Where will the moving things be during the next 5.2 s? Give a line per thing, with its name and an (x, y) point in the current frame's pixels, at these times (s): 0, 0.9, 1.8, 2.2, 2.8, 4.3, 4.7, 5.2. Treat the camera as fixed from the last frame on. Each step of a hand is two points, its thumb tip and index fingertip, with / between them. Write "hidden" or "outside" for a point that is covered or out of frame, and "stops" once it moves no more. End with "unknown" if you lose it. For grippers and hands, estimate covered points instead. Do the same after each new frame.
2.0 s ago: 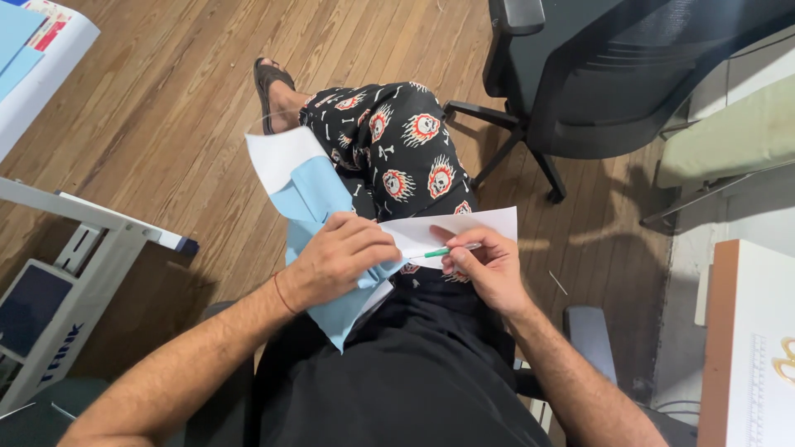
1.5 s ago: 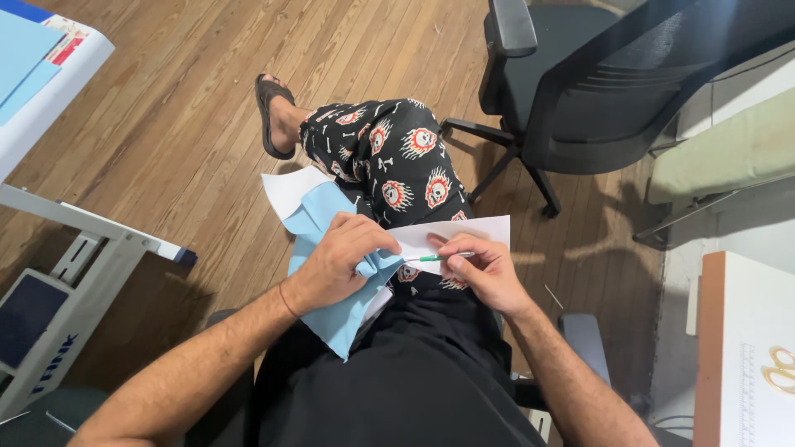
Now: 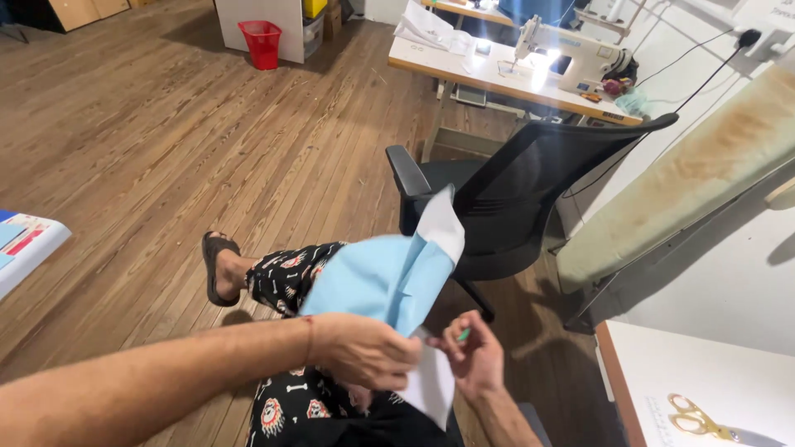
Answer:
light blue and white sewn fabric piece: (383, 288) (392, 321) (350, 270) (352, 269) (352, 260) (350, 254) (348, 253) (358, 258)
green-handled seam ripper: (463, 335) (414, 314) (374, 292) (370, 311) (359, 324) (352, 317) (352, 318) (346, 328)
left hand: (363, 410)/(400, 366) (388, 295)/(379, 289) (339, 286)/(332, 315) (323, 291)/(326, 318) (326, 281)/(330, 303) (321, 267)/(325, 284) (323, 267)/(326, 282) (330, 275)/(321, 285)
right hand: (471, 312)/(465, 330) (433, 292)/(423, 304) (392, 275)/(383, 282) (384, 304)/(378, 301) (358, 337)/(367, 327) (356, 328)/(361, 315) (350, 334)/(356, 318) (336, 339)/(341, 324)

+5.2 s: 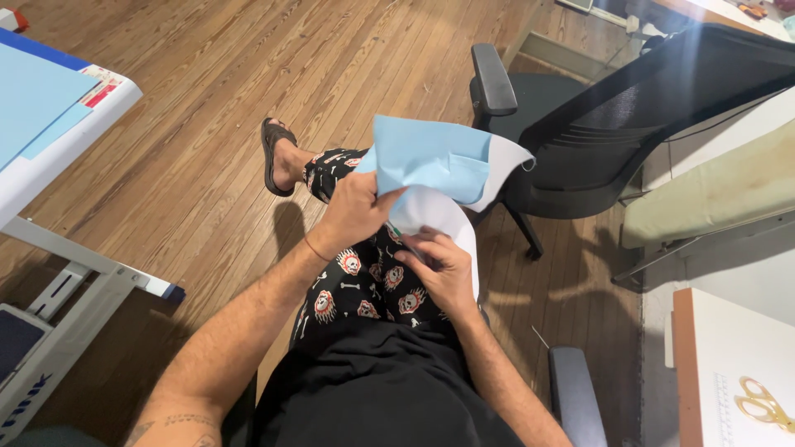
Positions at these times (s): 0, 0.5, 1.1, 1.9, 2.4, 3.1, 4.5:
light blue and white sewn fabric piece: (432, 174) (429, 180) (423, 195) (429, 213) (409, 202) (407, 190) (358, 172)
green-handled seam ripper: (407, 245) (442, 224) (425, 262) hidden hidden (451, 253) (410, 245)
left hand: (400, 187)/(388, 196) (408, 203)/(391, 203) (415, 238)/(412, 229) (417, 247)/(413, 235) (484, 261)/(500, 254) (319, 167)/(334, 201) (279, 174)/(284, 230)
right hand: (396, 254)/(404, 240) (440, 227)/(444, 219) (442, 253)/(425, 256) (436, 253)/(424, 258) (444, 256)/(434, 247) (471, 227)/(445, 244) (425, 243)/(421, 238)

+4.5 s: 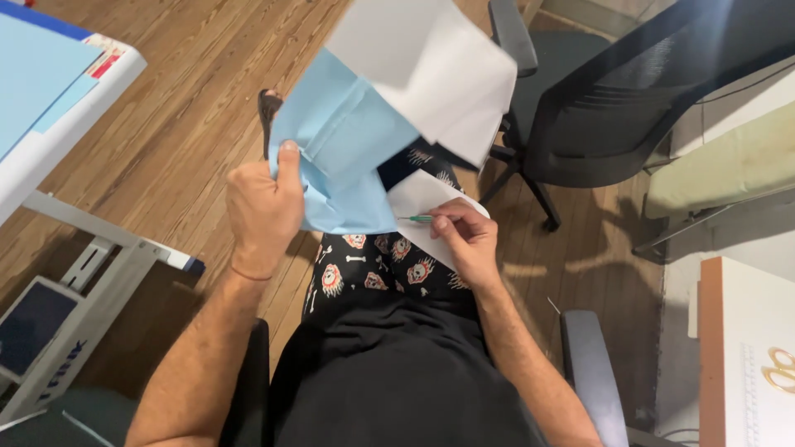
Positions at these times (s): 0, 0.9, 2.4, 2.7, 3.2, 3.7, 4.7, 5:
light blue and white sewn fabric piece: (366, 143) (316, 183) (348, 162) (363, 170) (450, 173) (584, 157) (365, 254) (364, 253)
green-handled seam ripper: (422, 219) (421, 230) (420, 220) (405, 228) hidden hidden (464, 191) (458, 198)
left hand: (284, 146)/(291, 204) (241, 135)/(253, 201) (334, 33)/(285, 90) (391, 56)/(347, 105) (456, 147)/(441, 188) (578, 144)/(532, 156) (418, 237)/(416, 215) (407, 246)/(400, 216)
right hand: (438, 217)/(434, 212) (436, 238)/(435, 226) (438, 222)/(428, 214) (414, 239)/(407, 228) (518, 174)/(495, 180) (521, 197)/(504, 202) (491, 198)/(469, 172) (466, 199)/(465, 195)

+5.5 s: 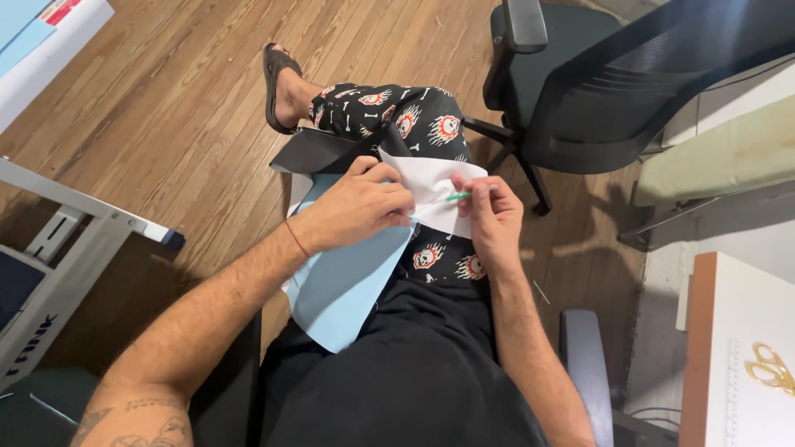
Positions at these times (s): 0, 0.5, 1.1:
green-handled seam ripper: (460, 196) (437, 218) (433, 224)
right hand: (481, 184)/(466, 188) (437, 219)/(453, 226) (433, 222)/(450, 232)

